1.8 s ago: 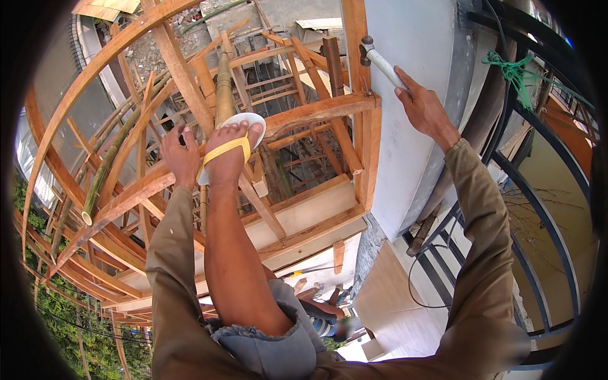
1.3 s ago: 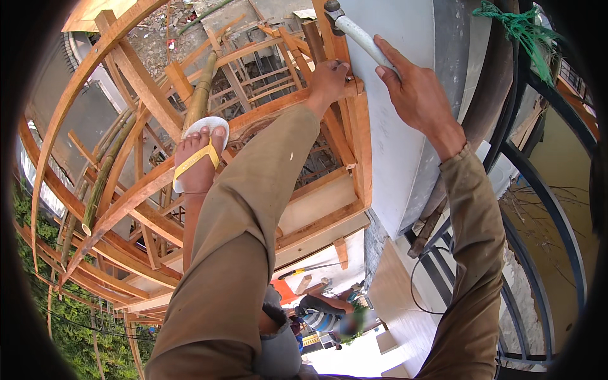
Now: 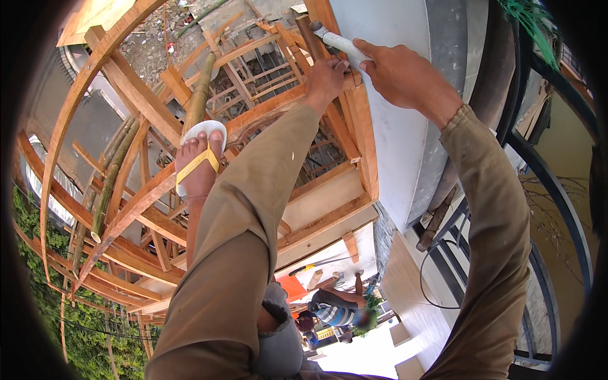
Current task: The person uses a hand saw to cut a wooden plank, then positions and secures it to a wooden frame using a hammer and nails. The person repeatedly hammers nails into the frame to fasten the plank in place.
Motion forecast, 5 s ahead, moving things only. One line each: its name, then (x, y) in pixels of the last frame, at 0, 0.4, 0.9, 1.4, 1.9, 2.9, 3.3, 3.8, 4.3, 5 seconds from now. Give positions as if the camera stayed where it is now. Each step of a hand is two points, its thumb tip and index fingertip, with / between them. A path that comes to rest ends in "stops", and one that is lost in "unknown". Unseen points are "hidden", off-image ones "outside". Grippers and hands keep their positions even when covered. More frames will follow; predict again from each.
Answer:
hammer with white handle: (340, 44) (331, 28) (347, 42) (344, 33) (347, 20) (352, 45) (336, 8) outside (358, 20) (338, 28)
left hand: (345, 61)/(344, 69) (347, 63)/(344, 76) (348, 65)/(346, 75) (348, 65)/(348, 74) (345, 66)/(344, 69) (160, 173)/(157, 172) stops
right hand: (364, 58)/(357, 34) (360, 55)/(354, 31) (364, 50)/(362, 28) (366, 60)/(363, 36) (369, 46)/(367, 20) (370, 71)/(368, 44) (360, 40)/(362, 1) outside (375, 74)/(391, 77) (357, 76)/(376, 76)

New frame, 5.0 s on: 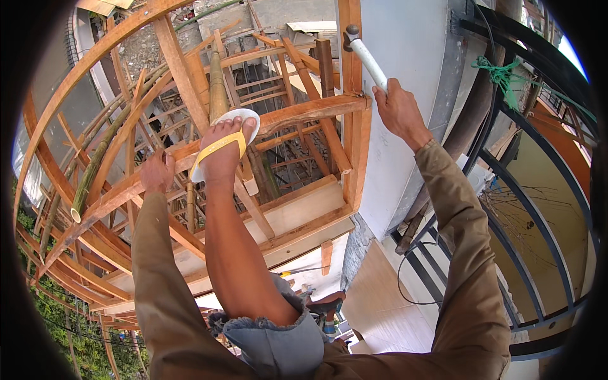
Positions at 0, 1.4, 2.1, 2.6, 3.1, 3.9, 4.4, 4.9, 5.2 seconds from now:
hammer with white handle: (368, 60) (379, 66) (389, 67) (410, 41) (423, 31) (446, 15) (389, 58) (367, 97) (460, 15)
right hand: (375, 100)/(387, 103) (379, 109)/(389, 114) (391, 100)/(399, 105) (397, 83)/(406, 87) (404, 45)/(412, 65) (413, 40)/(416, 50) (403, 74)/(411, 82) (383, 86)/(396, 91) (412, 43)/(415, 55)

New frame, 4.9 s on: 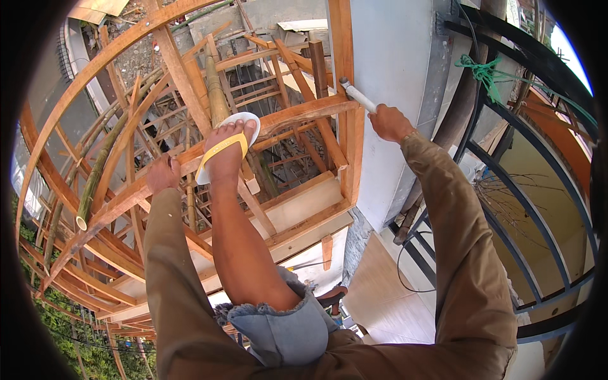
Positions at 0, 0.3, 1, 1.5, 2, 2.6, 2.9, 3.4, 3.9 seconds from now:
hammer with white handle: (359, 97) (444, 16) (386, 25) (421, 23) (368, 95) (307, 209) (345, 219) (315, 294) (279, 308)
left hand: (172, 158)/(167, 158) (172, 159)/(167, 161) (172, 159)/(167, 159) (172, 159)/(166, 161) (169, 158)/(164, 161) (246, 134)/(229, 123) (280, 156)/(260, 134) (187, 324)/(178, 319) (194, 351)/(186, 346)
right hand: (374, 86)/(386, 90) (399, 45)/(403, 55) (398, 54)/(403, 70) (387, 74)/(393, 85) (374, 105)/(384, 110) (308, 229)/(310, 228) (339, 226)/(333, 230) (310, 303)/(309, 299) (275, 316)/(275, 319)

